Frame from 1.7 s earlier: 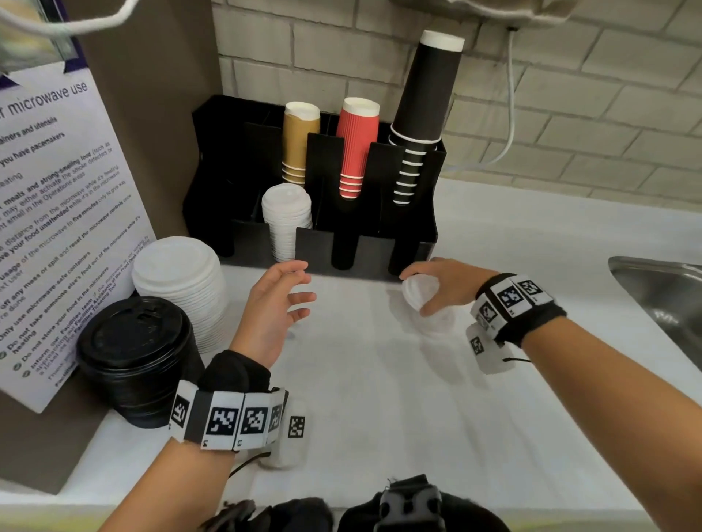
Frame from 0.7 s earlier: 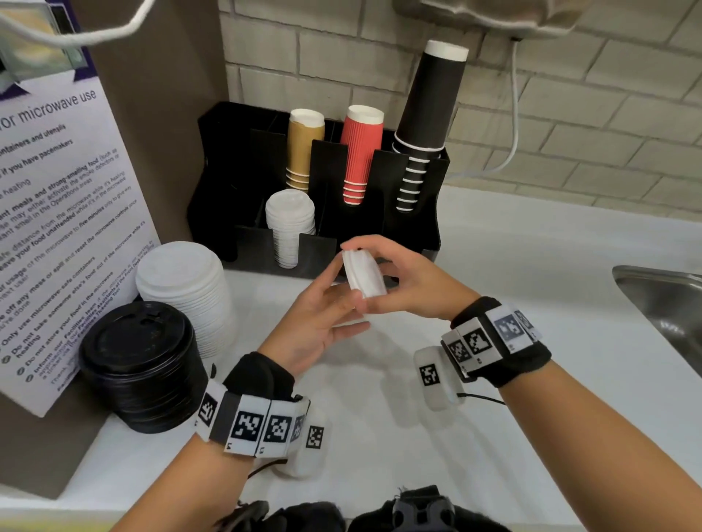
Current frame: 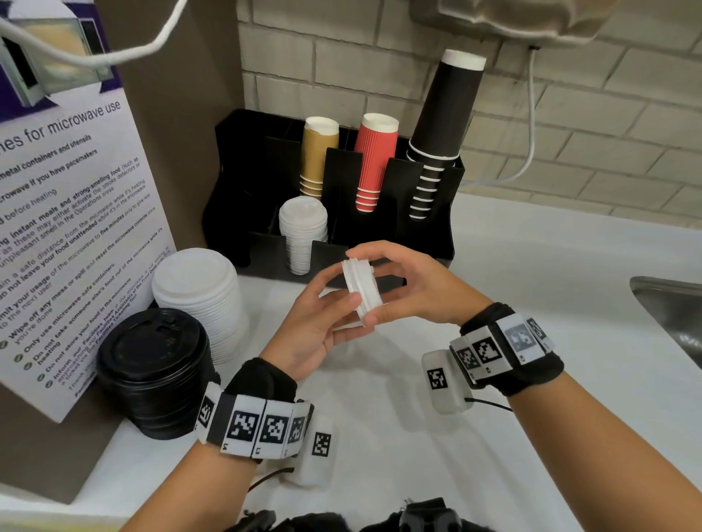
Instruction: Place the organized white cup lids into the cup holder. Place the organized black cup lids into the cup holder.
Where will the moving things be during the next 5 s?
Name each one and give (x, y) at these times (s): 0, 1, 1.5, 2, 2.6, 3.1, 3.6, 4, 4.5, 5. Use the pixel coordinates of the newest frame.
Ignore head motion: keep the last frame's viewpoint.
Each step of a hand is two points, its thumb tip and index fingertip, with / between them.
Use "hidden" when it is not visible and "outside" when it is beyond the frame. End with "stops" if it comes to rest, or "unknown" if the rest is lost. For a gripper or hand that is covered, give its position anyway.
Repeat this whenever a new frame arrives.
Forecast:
small bunch of white lids: (362, 287) (307, 192) (294, 210) (289, 213) (302, 205) stops
large stack of black lids: (158, 371) (158, 371) (158, 371) (158, 371) (158, 371) (152, 389) (143, 398) (143, 400) (225, 396) (314, 322)
left hand: (360, 295)/(355, 265) (315, 278)/(325, 274) (323, 282)/(335, 278) (315, 248)/(334, 242) (104, 289)/(133, 252) (137, 352)/(126, 356) (120, 395)/(142, 402) (157, 363)/(173, 378) (243, 368)/(250, 375) (318, 298)/(320, 319)
right hand: (363, 317)/(348, 257) (307, 219)/(299, 176) (304, 227)/(284, 190) (300, 237)/(281, 196) (243, 368)/(237, 351) (199, 420)/(216, 387) (194, 406)/(212, 377) (197, 402)/(204, 363) (260, 411)/(251, 340) (324, 347)/(314, 296)

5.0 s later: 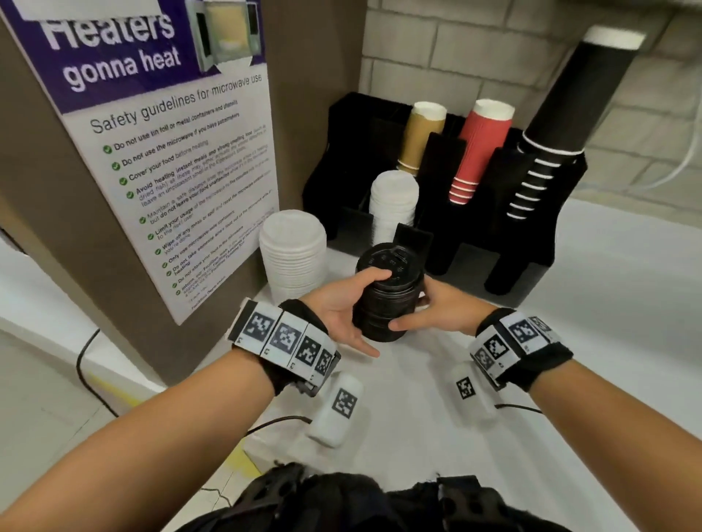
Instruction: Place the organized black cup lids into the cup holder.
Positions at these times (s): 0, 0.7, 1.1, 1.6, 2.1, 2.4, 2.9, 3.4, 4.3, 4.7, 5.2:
large stack of black lids: (387, 291) (377, 248) stops
small bunch of black lids: hidden hidden (380, 240) (393, 195) (404, 201) (405, 199) (442, 173) (440, 237) hidden hidden hidden
small bunch of black lids: hidden hidden hidden hidden hidden hidden hidden hidden hidden (373, 226) (374, 141)
left hand: (394, 276)/(393, 297) (367, 224)/(383, 224) (351, 224)/(359, 216) (378, 203)/(342, 174) (402, 207)/(389, 173) (407, 208)/(395, 174) (362, 186)/(367, 172) (356, 196)/(372, 189) (335, 194)/(347, 185) (331, 200)/(341, 190) (382, 206)/(364, 167)
right hand: (391, 325)/(391, 277) (387, 270)/(396, 204) (376, 275)/(363, 225) (389, 217)/(383, 164) (404, 219)/(395, 163) (418, 229)/(397, 162) (436, 192)/(448, 141) (435, 257)/(447, 215) (377, 267)/(373, 218) (373, 278)/(363, 223) (383, 222)/(382, 161)

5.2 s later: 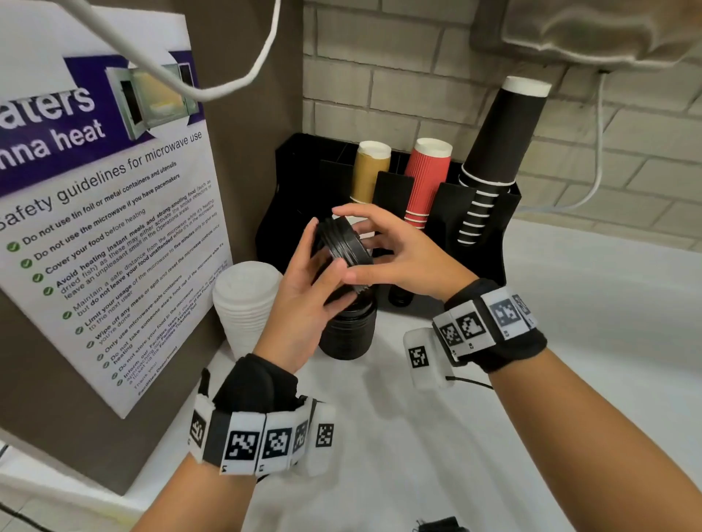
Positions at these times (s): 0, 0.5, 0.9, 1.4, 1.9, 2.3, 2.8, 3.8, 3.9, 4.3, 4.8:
small bunch of black lids: (344, 248) (367, 253) (388, 219) (403, 261) (402, 274) (401, 287) (401, 287) hidden hidden hidden hidden
small bunch of black lids: hidden hidden hidden hidden hidden hidden (341, 297) (361, 266) (363, 266) (401, 222) (395, 268)
left hand: (343, 260)/(320, 217) (364, 270)/(343, 231) (345, 251)/(336, 225) (321, 262)/(329, 249) (316, 271)/(323, 259) (309, 265)/(317, 252) (304, 263)/(310, 252) (384, 301)/(346, 237) (386, 302)/(348, 237) (349, 268)/(331, 238) (329, 277)/(327, 257)
right hand: (346, 274)/(338, 210) (365, 286)/(352, 226) (379, 248)/(385, 193) (404, 287)/(405, 244) (401, 302)/(397, 265) (369, 265)/(363, 244) (336, 332)/(323, 280) (364, 279)/(354, 236) (360, 284)/(354, 239) (389, 241)/(405, 200) (400, 295)/(390, 257)

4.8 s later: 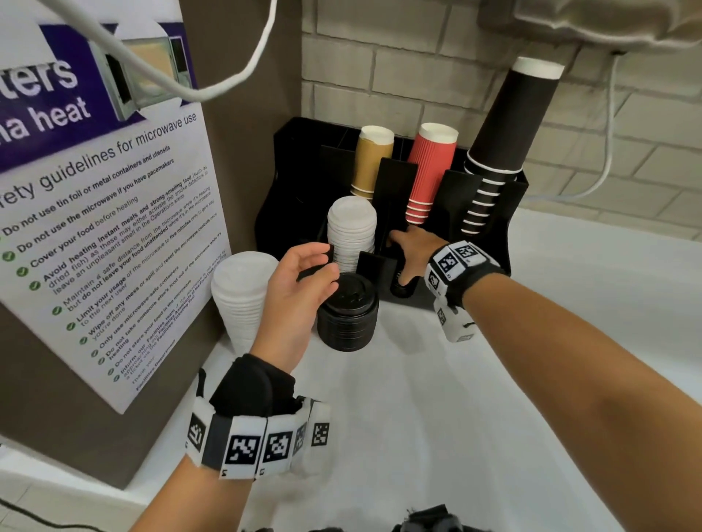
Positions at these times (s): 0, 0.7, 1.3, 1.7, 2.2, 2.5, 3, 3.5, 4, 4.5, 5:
small bunch of black lids: hidden hidden (342, 293) (338, 289) (353, 251) (359, 258) (384, 222) (406, 243) (402, 265) (405, 264) (410, 262)
left hand: (332, 268)/(330, 248) (334, 267)/(333, 247) (318, 257)/(321, 240) (314, 258)/(315, 241) (370, 277)/(331, 210) (381, 283)/(342, 212) (364, 270)/(327, 216) (331, 268)/(331, 246) (327, 266)/(328, 247) (314, 262)/(317, 246) (316, 269)/(319, 254)
right hand: (403, 285)/(392, 247) (401, 289)/(402, 261) (335, 329)/(321, 271) (333, 316)/(319, 264) (353, 257)/(341, 213) (360, 267)/(349, 221) (376, 237)/(383, 191) (406, 268)/(395, 226) (399, 288)/(402, 249) (338, 295)/(342, 263) (333, 325)/(340, 276)

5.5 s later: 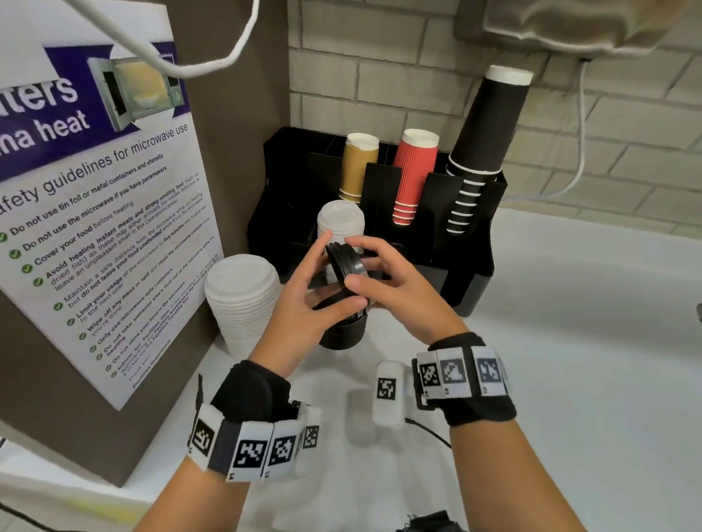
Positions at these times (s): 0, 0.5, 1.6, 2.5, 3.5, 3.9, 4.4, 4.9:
small bunch of black lids: (348, 270) (358, 278) (389, 253) (393, 248) (393, 248) hidden hidden hidden
small bunch of black lids: hidden hidden hidden (324, 308) (358, 283) (363, 267) (394, 232) (391, 252)
left hand: (364, 301)/(335, 228) (377, 317)/(351, 234) (315, 277)/(316, 259) (309, 275)/(312, 258) (377, 321)/(356, 247) (378, 312)/(354, 239) (322, 279)/(319, 257) (317, 277)/(316, 256)
right hand: (346, 281)/(346, 241) (360, 298)/(357, 248) (388, 277)/(384, 241) (319, 338)/(312, 287) (363, 296)/(361, 257) (357, 289)/(364, 249) (395, 257)/(388, 219) (392, 279)/(390, 243)

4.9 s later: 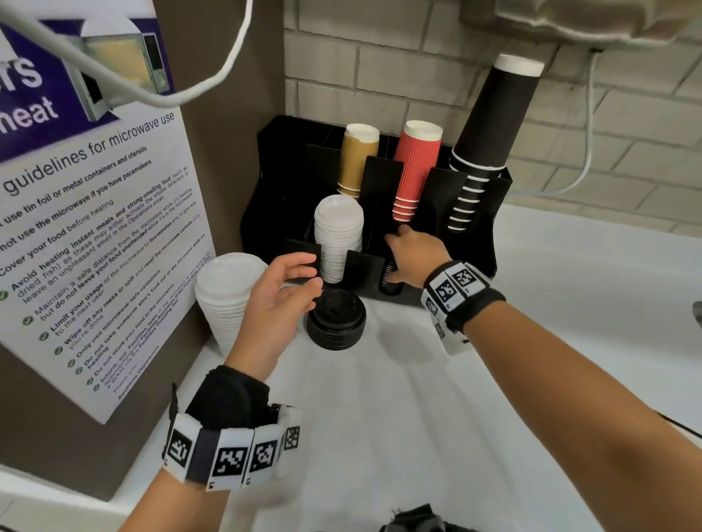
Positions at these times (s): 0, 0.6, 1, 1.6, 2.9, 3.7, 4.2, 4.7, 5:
small bunch of black lids: hidden (325, 311) (329, 305) (373, 300) (401, 227) (402, 236) (403, 242) stops
small bunch of black lids: hidden hidden hidden hidden hidden hidden (334, 311) (340, 297) (357, 289)
left hand: (316, 278)/(314, 257) (311, 277)/(314, 259) (312, 282)/(315, 263) (379, 331)/(361, 246) (340, 295)/(341, 270) (339, 291)/(342, 270) (329, 292)/(334, 272) (324, 296)/(326, 275) (372, 327)/(340, 247)
right hand: (391, 278)/(390, 240) (323, 333)/(314, 288) (324, 335)/(311, 287) (370, 309)/(363, 256) (397, 250)/(392, 208) (389, 270)/(392, 228) (330, 327)/(323, 284) (328, 327)/(324, 274) (348, 307)/(344, 258)

